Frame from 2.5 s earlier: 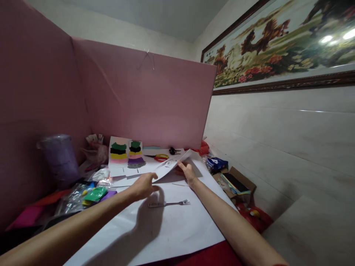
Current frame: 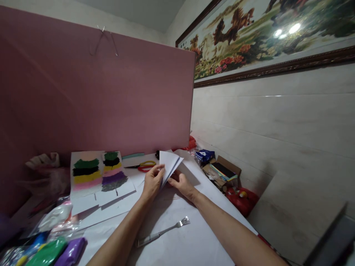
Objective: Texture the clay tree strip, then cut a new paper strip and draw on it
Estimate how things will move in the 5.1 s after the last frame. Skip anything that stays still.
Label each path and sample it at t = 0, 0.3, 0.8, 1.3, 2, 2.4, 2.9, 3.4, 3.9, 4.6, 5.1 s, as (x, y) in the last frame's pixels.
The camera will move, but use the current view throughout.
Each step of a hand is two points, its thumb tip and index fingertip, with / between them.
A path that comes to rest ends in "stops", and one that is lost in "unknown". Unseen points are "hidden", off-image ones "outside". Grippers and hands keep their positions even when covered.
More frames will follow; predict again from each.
left hand: (167, 169)/(166, 166) (167, 172)/(170, 169) (172, 171)/(171, 169) (168, 169)/(169, 167) (172, 171)/(171, 167) (172, 171)/(171, 167) (170, 171)/(168, 163) (173, 176)/(170, 162) (163, 177)/(165, 181) (161, 175)/(163, 182) (163, 182)/(164, 182)
right hand: (167, 178)/(166, 170) (167, 178)/(166, 171) (166, 178)/(165, 170) (167, 178)/(166, 170) (166, 178)/(165, 170) (166, 178)/(165, 170) (166, 179)/(166, 170) (167, 179)/(165, 172) (186, 175)/(180, 170) (175, 170)/(174, 168) unknown

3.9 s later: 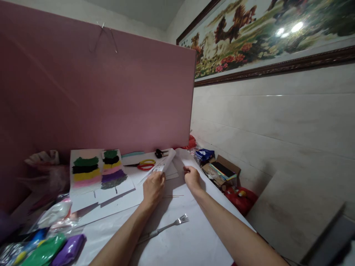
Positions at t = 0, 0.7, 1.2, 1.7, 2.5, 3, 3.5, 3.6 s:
stack of white paper sheets: (165, 163) (164, 162) (163, 167) (164, 167) (165, 176) (164, 176) (155, 191) (155, 191)
glossy white paper sheet: hidden (173, 171) (174, 170) (175, 170) (250, 143) (290, 156) (244, 222) (234, 237)
metal fork: (164, 229) (164, 229) (164, 229) (164, 229) (164, 229) (164, 229) (169, 237) (152, 226)
left hand: (162, 175)/(164, 179) (160, 173)/(162, 180) (162, 180)/(164, 180) (162, 179)/(162, 180) (175, 180)/(168, 188) (176, 183)/(172, 183) (165, 236)/(164, 236) (146, 224)/(147, 228)
right hand: (185, 173)/(180, 168) (175, 168)/(173, 167) unknown

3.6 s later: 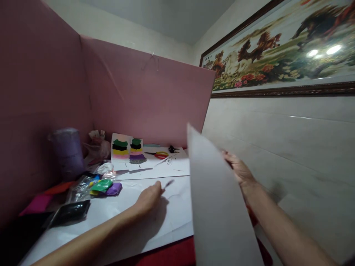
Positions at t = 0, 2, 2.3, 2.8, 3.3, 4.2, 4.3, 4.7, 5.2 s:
glossy white paper sheet: (219, 203) (163, 191) (159, 192) (157, 199) (156, 200) hidden hidden hidden (141, 209)
metal fork: (164, 189) hidden (109, 194) (125, 208) (122, 201) hidden hidden hidden (98, 195)
wooden toothpick: (184, 175) (184, 175) (184, 175) (184, 175) (184, 175) (184, 175) (184, 175) (187, 181) (177, 171)
right hand: (219, 153)/(220, 153) (189, 197)/(193, 212) (184, 193)/(191, 203) (182, 196)/(193, 203) (181, 196)/(192, 203) unknown

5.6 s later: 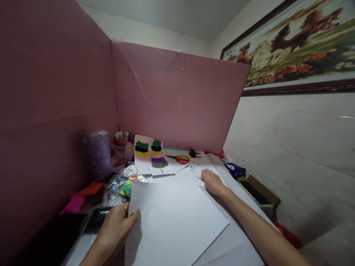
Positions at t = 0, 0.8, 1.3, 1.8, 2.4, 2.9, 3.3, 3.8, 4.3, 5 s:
glossy white paper sheet: (172, 220) (174, 217) (173, 218) (175, 227) (173, 223) (186, 217) (184, 224) (180, 228) stops
metal fork: (128, 207) (129, 205) (120, 197) (154, 169) (185, 145) (190, 174) stops
left hand: (139, 209)/(133, 219) (142, 208)/(137, 217) (127, 192)/(125, 201) unknown
right hand: (207, 178)/(203, 180) (202, 181)/(204, 186) (200, 194)/(202, 188) (205, 202)/(201, 191) (204, 202)/(199, 193) (204, 204)/(201, 200) (197, 194)/(204, 199) (198, 181)/(201, 187) stops

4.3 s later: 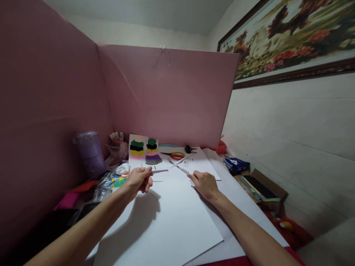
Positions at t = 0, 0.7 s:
left hand: (154, 166)/(152, 174) (132, 169)/(134, 168)

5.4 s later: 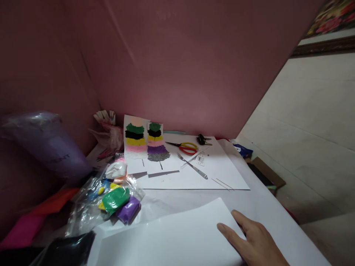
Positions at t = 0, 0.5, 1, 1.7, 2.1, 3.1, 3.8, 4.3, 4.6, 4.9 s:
glossy white paper sheet: (166, 240) (169, 242) (170, 246) (179, 240) (168, 246) (175, 250) (176, 249) (176, 247) (178, 244) (235, 225)
right hand: (219, 221)/(229, 234) (218, 221)/(227, 230) (219, 217)/(228, 228) (222, 217)/(225, 217) (226, 218)/(225, 211) (230, 226)/(222, 224) outside/(178, 241) outside/(177, 251) (194, 245)/(184, 244) (242, 233)/(217, 205)

